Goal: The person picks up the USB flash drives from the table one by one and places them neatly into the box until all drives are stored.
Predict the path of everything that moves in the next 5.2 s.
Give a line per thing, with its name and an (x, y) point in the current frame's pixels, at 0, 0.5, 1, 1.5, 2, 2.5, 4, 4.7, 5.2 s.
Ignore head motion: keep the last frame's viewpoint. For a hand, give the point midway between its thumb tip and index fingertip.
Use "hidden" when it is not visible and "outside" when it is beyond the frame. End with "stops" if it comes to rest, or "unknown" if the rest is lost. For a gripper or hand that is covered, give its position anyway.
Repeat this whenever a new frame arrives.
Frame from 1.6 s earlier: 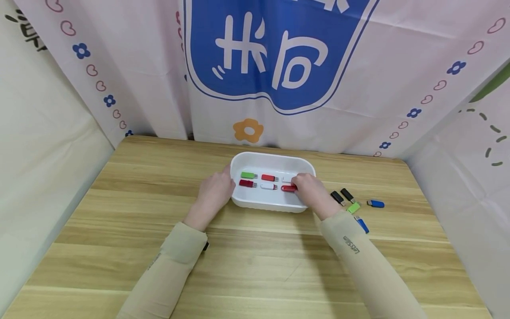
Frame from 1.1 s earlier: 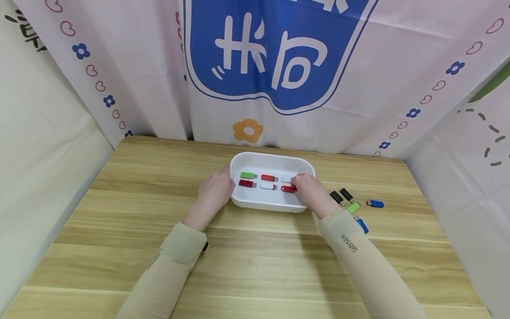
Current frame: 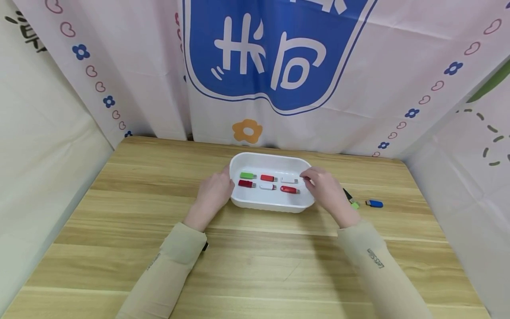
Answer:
blue USB flash drive: (361, 224) (361, 224) (361, 224) (360, 224) (357, 227) (352, 220) (307, 188) (296, 192) (291, 194)
right hand: (296, 179) (329, 186) (346, 208) (349, 218) (346, 224) (341, 220) (300, 190) (289, 193) (284, 194)

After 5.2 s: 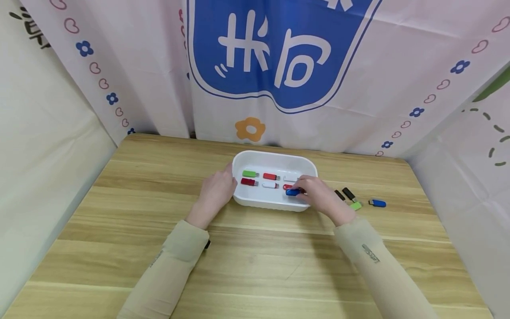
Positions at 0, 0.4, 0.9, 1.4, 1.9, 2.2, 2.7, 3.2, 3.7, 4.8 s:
right hand: (286, 193) (285, 194) (285, 195) (285, 197) (285, 197) (285, 197) (285, 192) (310, 179) (336, 186) (332, 198)

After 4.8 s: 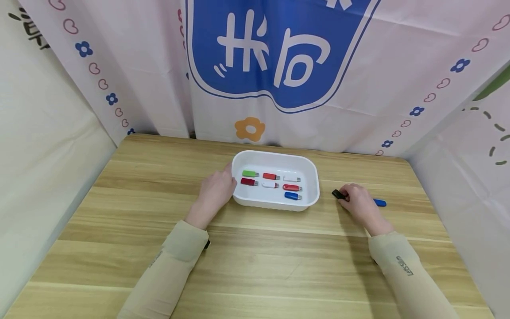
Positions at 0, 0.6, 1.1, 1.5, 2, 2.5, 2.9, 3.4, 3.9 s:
black USB flash drive: (339, 195) (337, 193) (336, 189) (333, 183) (314, 180) (297, 183) (291, 184) (282, 186) (277, 189)
right hand: (332, 197) (331, 194) (330, 191) (327, 185) (308, 182) (292, 186) (285, 186) (276, 188) (271, 190)

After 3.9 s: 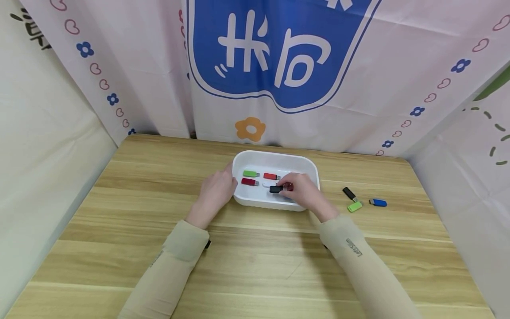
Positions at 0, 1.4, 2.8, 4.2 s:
right hand: (272, 190) (268, 192) (302, 175) (348, 208)

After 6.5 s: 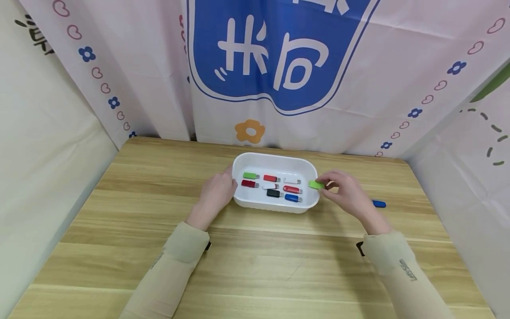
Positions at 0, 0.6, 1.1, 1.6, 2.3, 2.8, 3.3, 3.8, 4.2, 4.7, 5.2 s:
green USB flash drive: (317, 185) (287, 185) (271, 186) (259, 188) (251, 189) stops
right hand: (311, 187) (281, 187) (264, 187) (252, 189) (245, 189) (245, 190) (245, 187) (257, 178) (288, 160) (340, 164) (352, 188)

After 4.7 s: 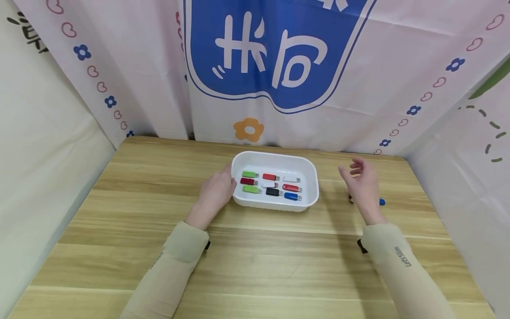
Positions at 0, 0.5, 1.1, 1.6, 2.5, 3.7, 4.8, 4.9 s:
black USB flash drive: (351, 198) (353, 196) (353, 192) (348, 191) (322, 169) (268, 183) (252, 195) (252, 195)
right hand: (339, 162) (351, 186) (345, 191) (341, 190) (316, 170) (261, 184) (246, 195) (246, 195)

